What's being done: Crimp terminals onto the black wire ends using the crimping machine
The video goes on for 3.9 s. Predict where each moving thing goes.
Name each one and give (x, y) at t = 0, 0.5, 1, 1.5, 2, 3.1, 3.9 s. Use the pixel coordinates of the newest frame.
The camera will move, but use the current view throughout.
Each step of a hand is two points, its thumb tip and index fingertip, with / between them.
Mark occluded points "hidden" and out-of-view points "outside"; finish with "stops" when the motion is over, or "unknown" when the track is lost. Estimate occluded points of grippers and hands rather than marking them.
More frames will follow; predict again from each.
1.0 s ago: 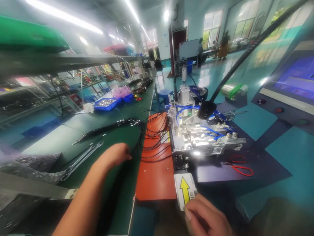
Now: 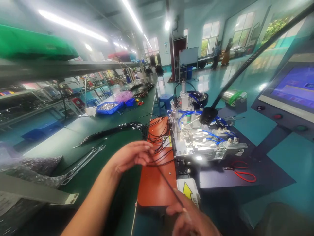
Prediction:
thin black cable: (153, 161) (151, 165) (153, 169) stops
left hand: (150, 149)/(152, 147) (189, 190)/(190, 187) (189, 182)/(193, 182) (189, 179)/(190, 181) (189, 180)/(189, 183) (188, 179)/(189, 182) (188, 183)/(191, 185)

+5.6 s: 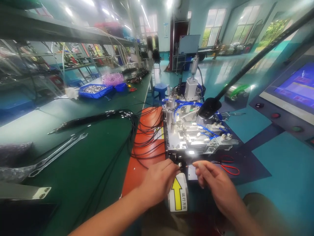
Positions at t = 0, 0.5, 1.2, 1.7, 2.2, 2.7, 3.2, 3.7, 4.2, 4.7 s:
left hand: (176, 172)/(179, 173) (176, 172)/(178, 173) (171, 164)/(175, 167) (171, 164)/(174, 166) (171, 164)/(174, 166) (171, 163)/(173, 166) (172, 164)/(173, 168) (173, 166)/(173, 168) stops
right hand: (197, 165)/(192, 165) (189, 163)/(190, 171) (182, 161)/(182, 169) (182, 161)/(182, 169) (182, 161)/(182, 169) (182, 161)/(183, 170) (182, 161)/(182, 169) (183, 170)/(181, 174) (183, 166)/(182, 172) (184, 164)/(183, 166)

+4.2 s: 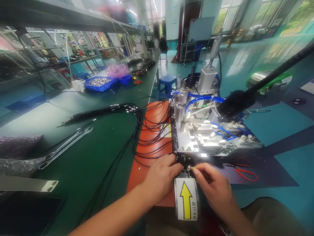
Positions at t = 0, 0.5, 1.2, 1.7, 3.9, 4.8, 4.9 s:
thin black cable: hidden hidden hidden hidden (146, 154) (149, 165) (148, 165)
left hand: (181, 169)/(182, 171) (181, 170)/(182, 171) (181, 170)/(182, 171) (180, 172)/(181, 171) (141, 153)/(145, 151) (191, 185)/(195, 182) (191, 185)/(195, 182)
right hand: (193, 170)/(192, 176) (195, 168)/(193, 169) (194, 167)/(191, 168) (193, 166)/(191, 170) outside/(169, 189) (204, 189)/(205, 175) (204, 188)/(204, 174)

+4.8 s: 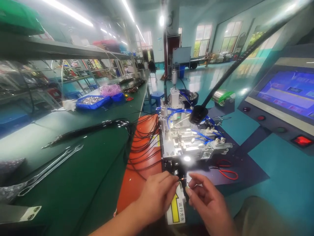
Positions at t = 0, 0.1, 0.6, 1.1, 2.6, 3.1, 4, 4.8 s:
left hand: (176, 186)/(180, 183) (176, 186)/(180, 184) (176, 185)/(179, 183) (175, 183)/(177, 184) (174, 183)/(175, 188) (176, 185)/(177, 186) (174, 182)/(175, 184) (173, 179)/(174, 183)
right hand: (189, 189)/(189, 177) (189, 188)/(189, 176) (190, 191)/(186, 178) (188, 199)/(186, 176) (182, 178)/(180, 183) (182, 178)/(181, 179) (181, 175)/(183, 181) (186, 170)/(186, 178)

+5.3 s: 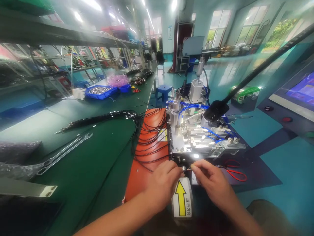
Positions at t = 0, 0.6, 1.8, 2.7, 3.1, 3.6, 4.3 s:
left hand: (182, 174)/(183, 173) (176, 170)/(182, 168) (174, 171)/(181, 168) (174, 171)/(181, 168) (175, 171)/(181, 168) stops
right hand: (192, 166)/(192, 174) (187, 164)/(187, 173) (187, 164)/(186, 173) (186, 164)/(185, 172) (186, 164)/(185, 171) (186, 164)/(185, 171) (185, 171)/(182, 173)

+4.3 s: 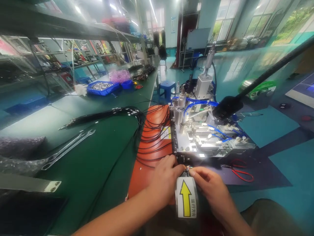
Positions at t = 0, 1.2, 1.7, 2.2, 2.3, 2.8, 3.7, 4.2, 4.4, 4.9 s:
right hand: (190, 171)/(186, 173) (194, 166)/(191, 170) (192, 165)/(187, 169) (192, 165)/(186, 166) (192, 164)/(187, 165) (193, 166)/(190, 166) (192, 165)/(190, 170) (192, 165)/(190, 172) stops

